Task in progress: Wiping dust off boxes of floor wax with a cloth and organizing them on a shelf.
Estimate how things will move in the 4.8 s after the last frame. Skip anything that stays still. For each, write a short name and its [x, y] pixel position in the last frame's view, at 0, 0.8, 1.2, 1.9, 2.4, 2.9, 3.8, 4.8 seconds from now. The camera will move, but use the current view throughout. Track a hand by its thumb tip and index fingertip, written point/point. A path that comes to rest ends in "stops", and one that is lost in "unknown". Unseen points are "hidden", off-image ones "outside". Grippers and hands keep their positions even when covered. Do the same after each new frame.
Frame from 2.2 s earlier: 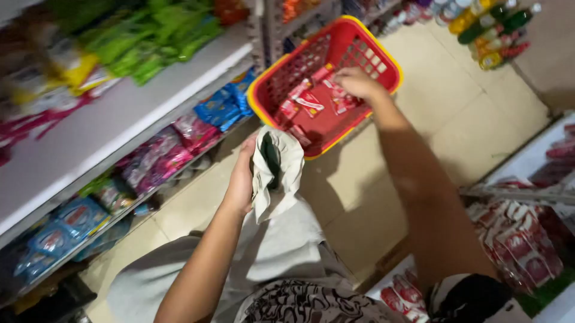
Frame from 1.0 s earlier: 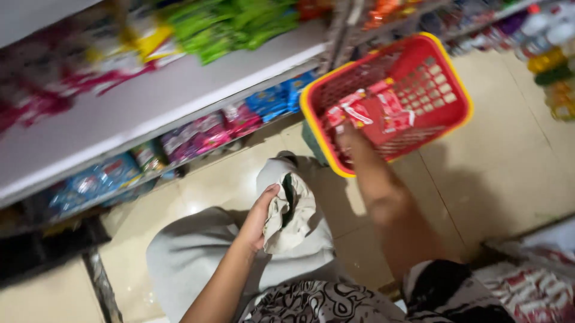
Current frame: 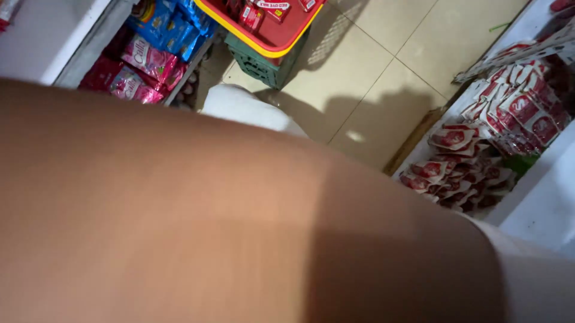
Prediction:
off-white cloth with dark green patch: [189, 224] [127, 290] [135, 322] [144, 276] [136, 255] outside [144, 269] [122, 321]
red floor wax box: [72, 249] [105, 276] outside [125, 317] [131, 308] [104, 321] outside outside
left hand: [155, 195]/[169, 177] [168, 280]/[129, 290] [160, 314]/[128, 322] [187, 274]/[151, 273] [176, 262]/[142, 253] [160, 320]/outside [186, 268]/[157, 272] [153, 313]/[119, 317]
right hand: [166, 153]/[159, 137] [124, 262]/[109, 262] [142, 254]/[125, 258] [164, 219]/[142, 240] [170, 210]/[146, 219] [141, 262]/[131, 280] [167, 207]/[149, 224] [109, 265]/[95, 288]

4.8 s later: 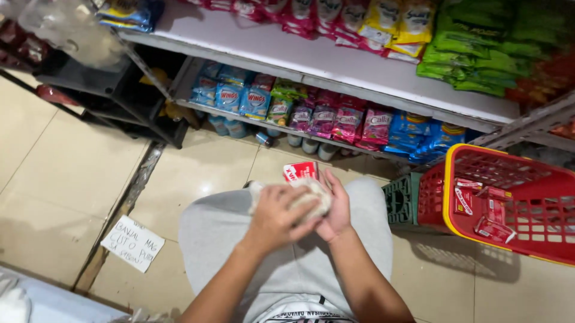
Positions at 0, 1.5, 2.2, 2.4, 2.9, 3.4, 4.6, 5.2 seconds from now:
off-white cloth with dark green patch: [304, 199] [303, 165] [235, 209] [220, 209] [310, 198] [351, 213] [283, 204] [334, 203]
red floor wax box: [302, 176] [331, 176] [238, 180] [253, 203] [322, 172] [380, 194] [285, 182] [339, 178]
left hand: [314, 218]/[315, 198] [320, 192]/[326, 173] [262, 230]/[257, 214] [244, 220]/[236, 205] [324, 228]/[335, 210] [373, 220]/[376, 208] [295, 235]/[302, 212] [353, 224]/[359, 208]
right hand: [331, 171]/[305, 167] [355, 157]/[325, 143] [266, 171]/[236, 178] [266, 180]/[237, 179] [354, 175]/[320, 160] [402, 187]/[390, 167] [296, 188]/[282, 171] [341, 204]/[336, 178]

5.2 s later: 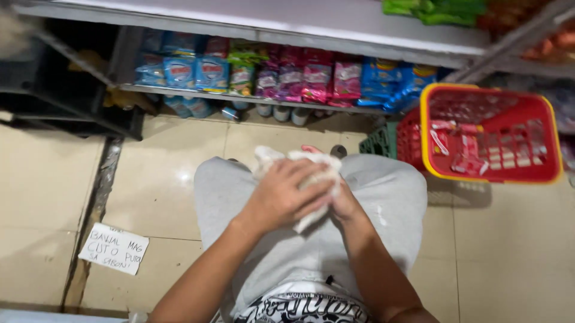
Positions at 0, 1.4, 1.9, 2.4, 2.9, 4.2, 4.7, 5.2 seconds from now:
off-white cloth with dark green patch: [304, 179] [138, 256] outside [134, 252] [286, 188] [262, 183] [279, 183] [326, 179]
red floor wax box: [309, 151] hidden hidden [204, 245] [293, 157] [265, 153] [303, 170] [335, 152]
left hand: [326, 199]/[330, 181] [165, 243]/[141, 239] outside [154, 240]/[134, 237] [313, 190]/[306, 173] [279, 194]/[282, 169] [303, 195]/[307, 176] [344, 204]/[355, 186]
right hand: [314, 178]/[307, 152] [165, 232]/[151, 216] [121, 301]/[106, 293] [188, 221]/[177, 202] [317, 168]/[307, 163] [312, 147]/[260, 142] [341, 152]/[287, 152] [380, 153]/[329, 146]

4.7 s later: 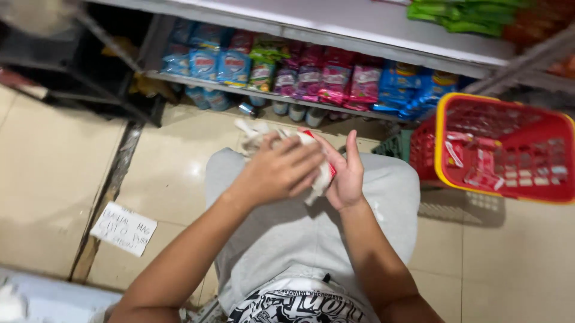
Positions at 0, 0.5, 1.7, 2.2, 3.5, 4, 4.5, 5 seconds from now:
off-white cloth with dark green patch: [292, 160] [339, 160] [304, 168] [336, 162] [272, 152] [270, 166] [260, 176] [154, 231]
red floor wax box: [316, 151] [351, 135] hidden [355, 131] [297, 140] [305, 162] [294, 149] [158, 196]
left hand: [315, 174]/[321, 155] [355, 186]/[368, 169] [308, 170]/[305, 142] [364, 203]/[366, 171] [273, 147]/[275, 121] [271, 169]/[282, 137] [264, 172]/[247, 139] [139, 239]/[110, 223]
right hand: [357, 134]/[302, 133] [396, 138]/[344, 129] [321, 140]/[279, 137] [370, 135]/[340, 124] [299, 157]/[299, 129] [324, 150]/[309, 139] [310, 148]/[297, 133] [174, 194]/[168, 166]

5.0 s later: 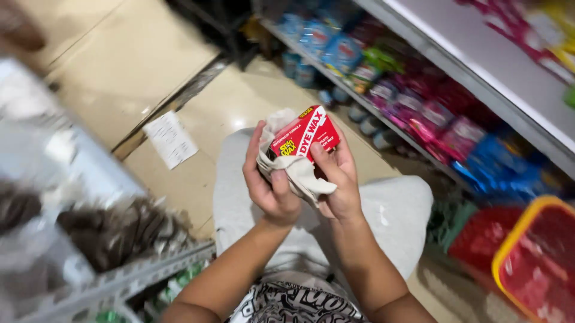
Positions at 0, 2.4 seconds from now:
off-white cloth with dark green patch: [289, 166] [466, 158]
left hand: [278, 166]/[258, 135] [514, 129]/[517, 125]
right hand: [318, 145]/[319, 116] outside

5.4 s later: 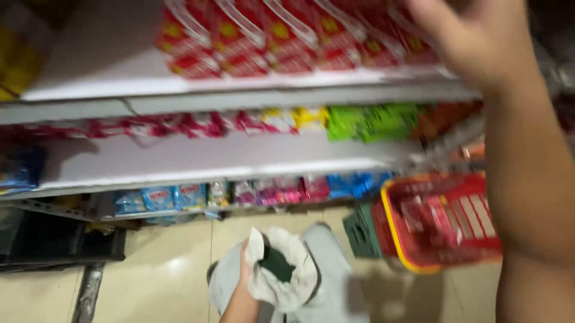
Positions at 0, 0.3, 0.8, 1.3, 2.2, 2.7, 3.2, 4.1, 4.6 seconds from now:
off-white cloth with dark green patch: [280, 269] [329, 273] [359, 300] [371, 288] outside outside outside outside outside
red floor wax box: [413, 217] [413, 217] [413, 217] [418, 215] outside outside outside outside outside
left hand: [259, 242]/[272, 242] [303, 233]/[317, 235] [346, 261]/[360, 269] [351, 257]/[366, 265] outside outside outside outside outside

